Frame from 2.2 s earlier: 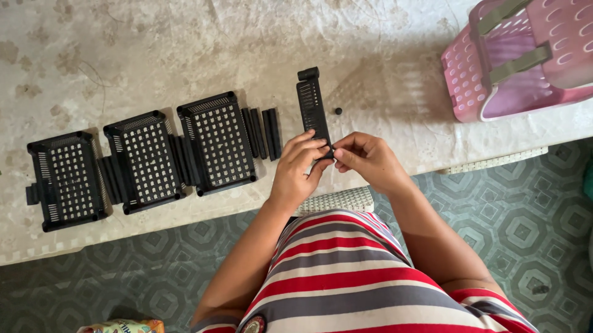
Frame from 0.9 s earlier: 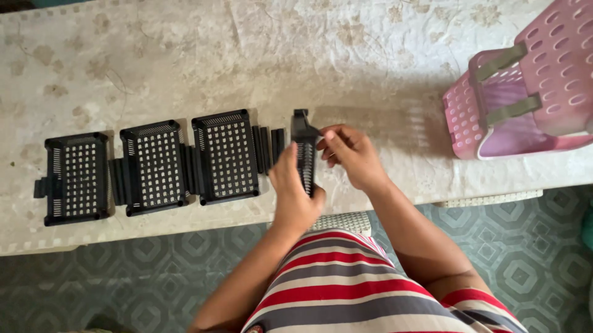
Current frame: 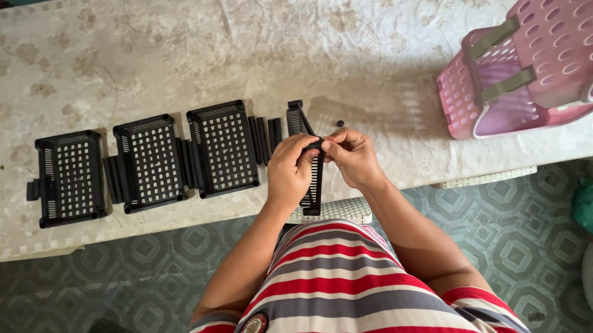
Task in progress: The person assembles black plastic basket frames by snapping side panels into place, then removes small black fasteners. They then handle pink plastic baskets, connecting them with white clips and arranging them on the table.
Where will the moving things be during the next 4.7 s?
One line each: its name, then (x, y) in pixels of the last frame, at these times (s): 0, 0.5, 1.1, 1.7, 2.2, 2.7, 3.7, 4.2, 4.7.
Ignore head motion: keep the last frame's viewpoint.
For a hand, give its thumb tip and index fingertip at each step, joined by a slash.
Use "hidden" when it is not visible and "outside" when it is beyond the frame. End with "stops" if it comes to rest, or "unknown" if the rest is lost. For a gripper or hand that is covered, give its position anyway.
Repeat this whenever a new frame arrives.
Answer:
black plastic basket tray: (307, 159) (301, 158) (303, 156) (287, 161) (291, 133) (286, 135) (296, 131) stops
small black cap fastener: hidden hidden (330, 138) (356, 130) (344, 127) stops
left hand: (317, 150)/(314, 138) (306, 147)/(301, 136) (312, 150)/(306, 137) (289, 167)/(286, 158) (296, 175)/(293, 169) (293, 150)/(286, 133) (306, 171)/(303, 160) stops
right hand: (327, 144)/(328, 143) (317, 149)/(315, 137) (333, 143)/(331, 132) (351, 129)/(352, 118) (293, 136)/(292, 136) (298, 178)/(297, 164) (314, 166)/(315, 160) stops

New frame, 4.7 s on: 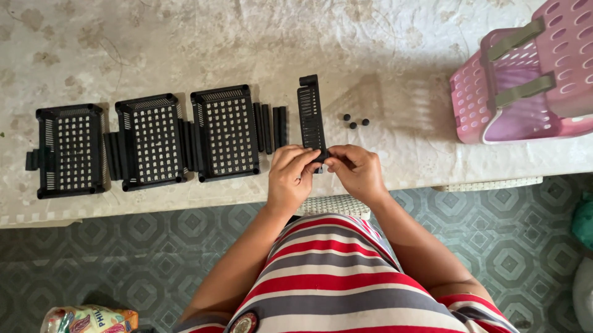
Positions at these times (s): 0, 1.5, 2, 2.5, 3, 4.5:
black plastic basket tray: (311, 120) (318, 124) (318, 124) (334, 110) (326, 114) (356, 91)
left hand: (319, 163)/(317, 151) (321, 164)/(322, 153) (322, 165)/(323, 152) (327, 160)/(324, 148) (331, 165)/(330, 149) (373, 196)/(371, 185)
right hand: (327, 161)/(329, 152) (333, 161)/(332, 154) (339, 157)/(337, 151) (340, 149)/(336, 141) (335, 119)/(320, 115) (367, 109)/(354, 91)

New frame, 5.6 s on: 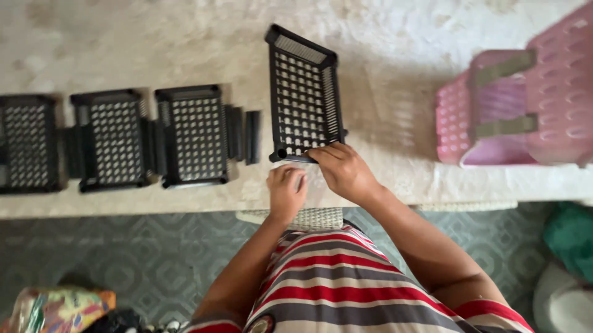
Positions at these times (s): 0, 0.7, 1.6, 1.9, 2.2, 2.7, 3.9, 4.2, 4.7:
black plastic basket tray: (304, 97) (289, 134) (230, 162) stops
pink three-tier basket rack: (528, 100) (528, 100) (528, 100) (528, 100) (528, 100) (528, 100) (517, 90) (517, 104) (505, 110)
left hand: (303, 180)/(301, 177) (271, 185)/(264, 170) (383, 178)/(367, 149) (387, 172)/(362, 146) (387, 173)/(371, 146) (364, 162)/(356, 155) (360, 80)/(366, 66) (365, 62)/(373, 48) (356, 57)/(367, 49)
right hand: (324, 164)/(312, 154) (304, 184)/(292, 175) (436, 176)/(445, 162) (466, 169)/(476, 157) (485, 156)/(523, 151) (484, 144)/(489, 135) (432, 197)/(424, 195) (421, 202)/(412, 207) (429, 212)/(425, 213)

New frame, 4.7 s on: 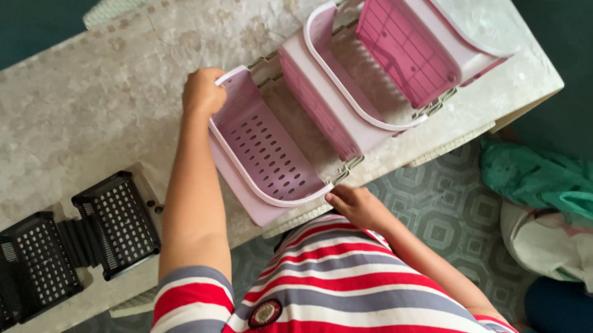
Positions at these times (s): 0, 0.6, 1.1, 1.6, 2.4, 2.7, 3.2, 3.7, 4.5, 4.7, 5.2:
pink three-tier basket rack: (347, 93) (333, 98) (319, 96) (332, 84) (336, 79) (334, 89) (335, 86) (332, 87) (335, 79) stops
left hand: (220, 87)/(228, 78) (300, 154)/(297, 145) (290, 184)/(291, 174) (329, 167)/(317, 157) (393, 131)/(388, 128) (387, 131)/(386, 129) (378, 134)/(377, 134) (378, 138)/(381, 139) (435, 120)/(416, 112) (430, 117)/(416, 113) (430, 122)/(419, 108)
right hand: (329, 197)/(331, 199) (376, 159)/(376, 156) (372, 159)/(371, 134) (455, 119)/(456, 108) (444, 113)/(442, 107) (421, 134)/(411, 117) (400, 137)/(395, 125) (391, 140)/(394, 133) (451, 104)/(467, 66) (452, 107)/(462, 68) (454, 107)/(463, 70)

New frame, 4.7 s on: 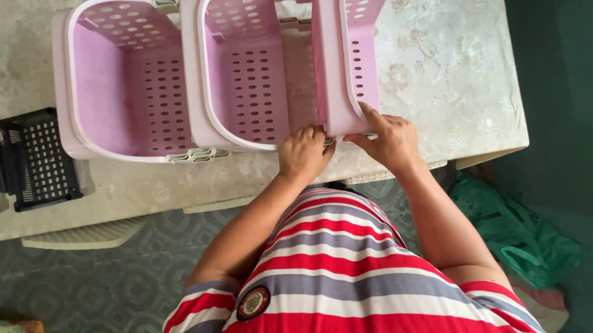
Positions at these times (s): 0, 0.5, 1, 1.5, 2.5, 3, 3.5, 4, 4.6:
pink three-tier basket rack: (236, 79) (234, 80) (226, 84) (206, 91) (201, 90) (204, 85) (200, 111) (222, 107) (219, 98)
left hand: (332, 143)/(321, 136) (328, 148)/(320, 132) (311, 168)/(309, 150) (289, 155)/(288, 140) (247, 159)/(243, 159) (237, 145)/(243, 146) (229, 175)/(231, 172) (259, 167)/(253, 163) (326, 164)/(323, 143)
right hand: (347, 139)/(362, 104) (348, 141)/(359, 106) (367, 141)/(385, 123) (354, 109)/(373, 101) (370, 79)/(392, 72) (385, 58)/(405, 51) (441, 38)/outside (445, 63)/(453, 19) (430, 112)/(445, 77)

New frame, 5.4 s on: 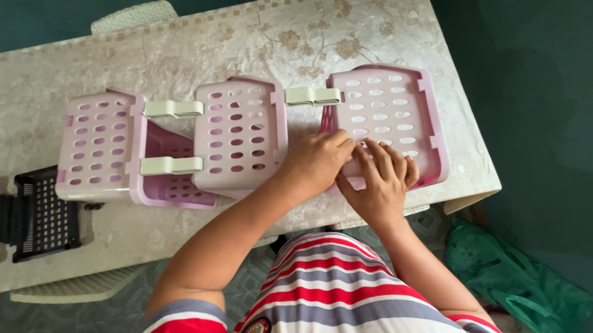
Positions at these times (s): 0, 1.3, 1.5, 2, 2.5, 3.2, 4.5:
pink three-tier basket rack: (246, 134) (248, 135) (245, 134) (261, 133) (293, 87) (278, 96) (304, 92)
left hand: (348, 154)/(348, 150) (339, 161)/(355, 141) (312, 156)/(309, 126) (96, 175)/(76, 169) (233, 263)/(206, 260) (206, 226)/(196, 232) (395, 118)/(376, 105)
right hand: (342, 170)/(358, 146) (342, 164)/(357, 138) (340, 188)/(349, 174) (309, 188)/(312, 177) (390, 65)/(375, 58) (345, 110)/(347, 95) (427, 184)/(453, 148)

